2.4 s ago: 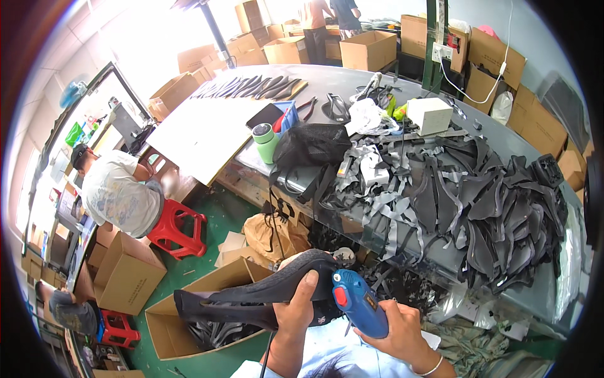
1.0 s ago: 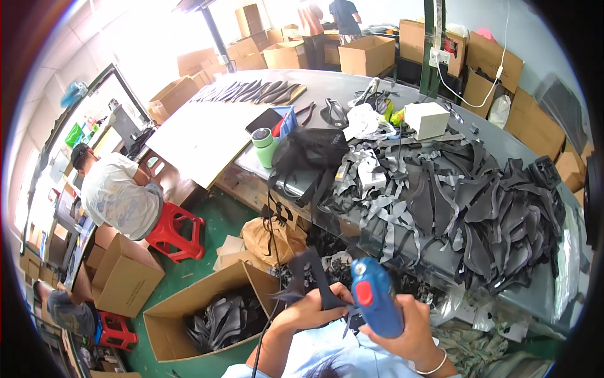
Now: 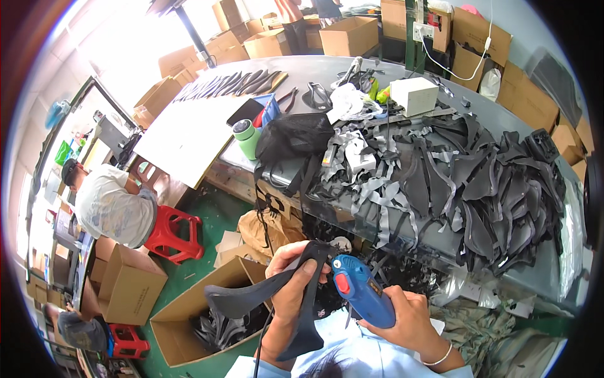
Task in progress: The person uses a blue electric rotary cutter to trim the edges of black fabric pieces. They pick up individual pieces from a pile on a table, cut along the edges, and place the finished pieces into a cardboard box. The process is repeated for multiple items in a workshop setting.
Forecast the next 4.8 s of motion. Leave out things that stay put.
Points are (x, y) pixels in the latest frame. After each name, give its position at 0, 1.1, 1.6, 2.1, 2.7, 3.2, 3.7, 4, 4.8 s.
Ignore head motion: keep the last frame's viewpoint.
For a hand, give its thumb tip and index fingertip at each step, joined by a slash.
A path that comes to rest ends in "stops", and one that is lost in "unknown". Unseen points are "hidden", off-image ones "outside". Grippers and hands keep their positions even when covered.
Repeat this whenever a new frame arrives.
blue electric cutter: (362, 291) (366, 301) (357, 300) (359, 295) (357, 294) (354, 301) (386, 244) (413, 229) (373, 280)
black V-shaped fabric piece: (281, 288) (257, 267) (277, 267) (289, 268) (292, 277) (306, 281) (343, 312) (343, 275) (292, 259)
left hand: (311, 263)/(308, 244) (331, 283)/(340, 269) (331, 285)/(336, 257) (290, 264)/(276, 243) (309, 275)/(300, 253) (322, 284)/(330, 263) (360, 306)/(375, 286) (353, 272)/(364, 258) (303, 270)/(308, 249)
right hand: (360, 326)/(384, 297) (382, 320)/(393, 305) (363, 326)/(379, 305) (359, 325)/(379, 301) (362, 321)/(380, 300) (364, 324)/(376, 303) (377, 284)/(394, 260) (382, 268)/(407, 249) (364, 312)/(389, 288)

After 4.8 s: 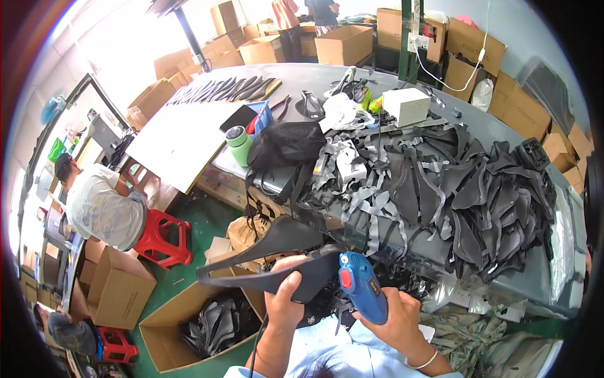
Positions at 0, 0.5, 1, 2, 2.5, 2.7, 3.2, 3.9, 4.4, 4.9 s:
blue electric cutter: (363, 287) (360, 295) (398, 278) (399, 270) (392, 277) (402, 280) (431, 254) (423, 249) (398, 260) (417, 265)
black V-shaped fabric piece: (283, 266) (269, 255) (334, 300) (219, 323) stops
black V-shaped fabric piece: (417, 189) (417, 189) (417, 189) (417, 189) (417, 189) (412, 188) (379, 229) (360, 303) (352, 304) (349, 318)
left hand: (295, 277)/(299, 257) (297, 276)/(304, 259) (339, 307)/(341, 298) (254, 329)/(258, 330) (385, 219)/(382, 218) (400, 190)/(391, 182) (391, 250)/(395, 242) (328, 285)/(328, 278) (334, 299)/(333, 290) (319, 295)/(322, 290)
right hand: (355, 319)/(379, 296) (369, 317)/(381, 298) (376, 308)/(399, 289) (385, 298)/(405, 282) (379, 305)/(402, 287) (385, 307)/(410, 292) (403, 276)/(426, 268) (407, 286)/(420, 262) (382, 297)/(400, 272) (396, 305)/(410, 280)

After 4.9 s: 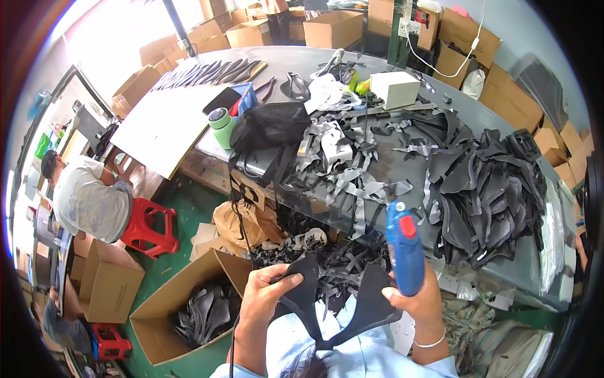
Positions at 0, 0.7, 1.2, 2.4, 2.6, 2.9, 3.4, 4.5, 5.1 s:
blue electric cutter: (406, 249) (326, 290) (323, 295) (379, 230) (402, 218) (385, 235) (340, 284) (344, 285) (340, 289)
black V-shaped fabric piece: (335, 304) (281, 248) (289, 248) (337, 294) (332, 278) (293, 270) (253, 278) (233, 287) (231, 295)
left hand: (303, 281)/(307, 274) (257, 281)/(257, 249) (278, 295)/(264, 257) (299, 290)/(307, 277) (354, 313)/(364, 305) (289, 261)/(316, 236) (243, 275)/(267, 237) (281, 262)/(286, 235) (281, 264)/(274, 239)
right hand: (385, 291)/(398, 264) (322, 325)/(344, 294) (321, 328)/(344, 299) (358, 277)/(380, 247) (367, 265)/(390, 240) (352, 285)/(383, 253) (331, 320)/(358, 289) (345, 314)/(366, 288) (334, 324)/(360, 293)

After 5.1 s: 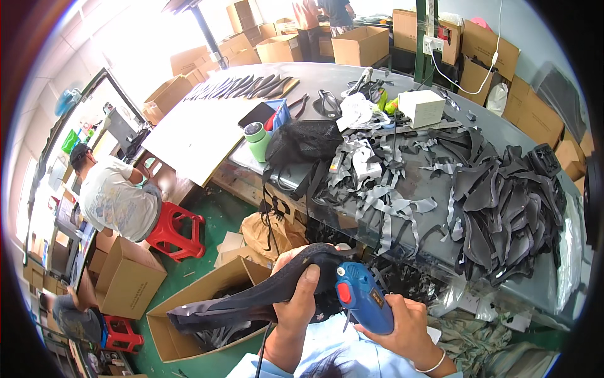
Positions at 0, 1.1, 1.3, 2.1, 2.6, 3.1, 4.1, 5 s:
blue electric cutter: (364, 298) (357, 305) (358, 306) (370, 294) (371, 294) (388, 294) (361, 305) (364, 297)
black V-shaped fabric piece: (264, 295) (293, 268) (297, 274) (289, 282) (290, 289) (277, 265) (275, 265) (299, 271)
left hand: (313, 270)/(308, 247) (349, 280)/(353, 265) (351, 286)/(355, 272) (308, 237)/(302, 221) (323, 264)/(324, 243) (332, 268)/(338, 254) (353, 286)/(355, 268) (313, 266)/(298, 246)
right hand: (356, 332)/(383, 302) (352, 338)/(373, 311) (350, 342)/(372, 311) (361, 331)/(384, 301) (366, 324)/(391, 299) (390, 317)/(407, 299) (368, 330)/(385, 309) (357, 329)/(381, 304)

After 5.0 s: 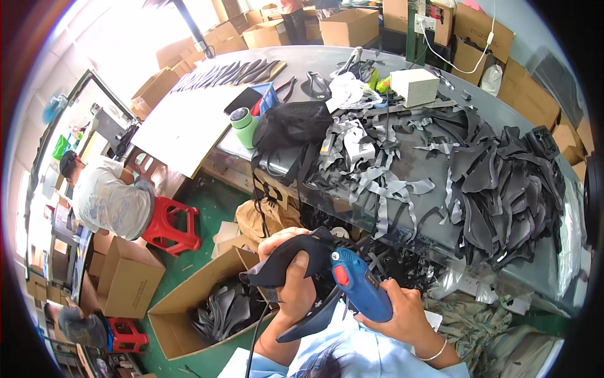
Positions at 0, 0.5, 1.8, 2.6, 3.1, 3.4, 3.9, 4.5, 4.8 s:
blue electric cutter: (361, 285) (363, 281) (430, 216) (378, 269) (377, 274) (394, 268) (415, 249) (414, 251) (394, 261)
black V-shaped fabric piece: (290, 263) (294, 263) (351, 260) (286, 247) (282, 230) (311, 233) (326, 300) (229, 309) (229, 309)
left hand: (305, 257)/(287, 236) (315, 258)/(306, 235) (365, 290)/(381, 263) (304, 259)/(309, 233) (310, 251)/(312, 233) (338, 262)/(331, 251) (306, 303)/(312, 307) (261, 315)/(264, 316) (369, 255)/(368, 256)
right hand: (356, 320)/(380, 292) (369, 307)/(384, 285) (403, 257)/(422, 237) (368, 300)/(394, 278) (384, 300)/(399, 281) (383, 294)/(406, 276) (398, 280)/(418, 262) (397, 282)/(419, 260) (382, 290)/(407, 271)

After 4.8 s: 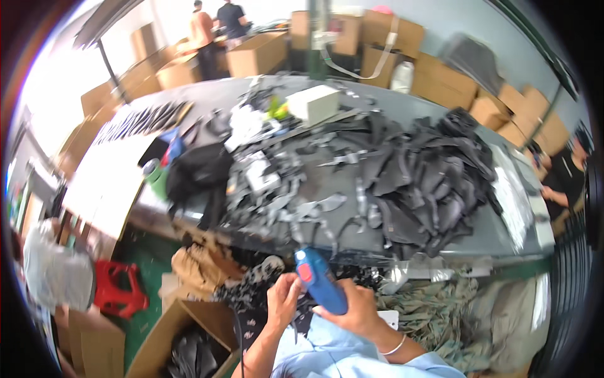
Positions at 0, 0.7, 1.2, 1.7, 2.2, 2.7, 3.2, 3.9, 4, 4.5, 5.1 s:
blue electric cutter: (321, 282) (377, 278) (372, 253) (356, 249) (366, 245) (296, 304) (293, 311) (322, 248) (346, 237) (340, 250) (296, 308)
black V-shaped fabric piece: (389, 170) (392, 163) (332, 233) (320, 291) (305, 311) (242, 266) (241, 272) (294, 306) (297, 296) (243, 300) (202, 324)
left hand: (298, 280)/(299, 281) (368, 171)/(361, 170) (333, 261)/(339, 261) (302, 303)/(278, 275) (276, 303)/(276, 295) (231, 304)/(230, 274) (246, 322)/(230, 288) (265, 312)/(253, 296) (281, 336)/(275, 316) (244, 295)/(265, 267) (210, 323)/(210, 282)
right hand: (317, 311)/(337, 288) (358, 300)/(381, 288) (347, 280)/(371, 266) (347, 286)/(358, 265) (347, 285)/(359, 264) (299, 333)/(316, 308) (298, 340)/(312, 315) (312, 293)/(329, 264) (322, 282)/(340, 259) (312, 301)/(335, 270) (296, 342)/(315, 310)

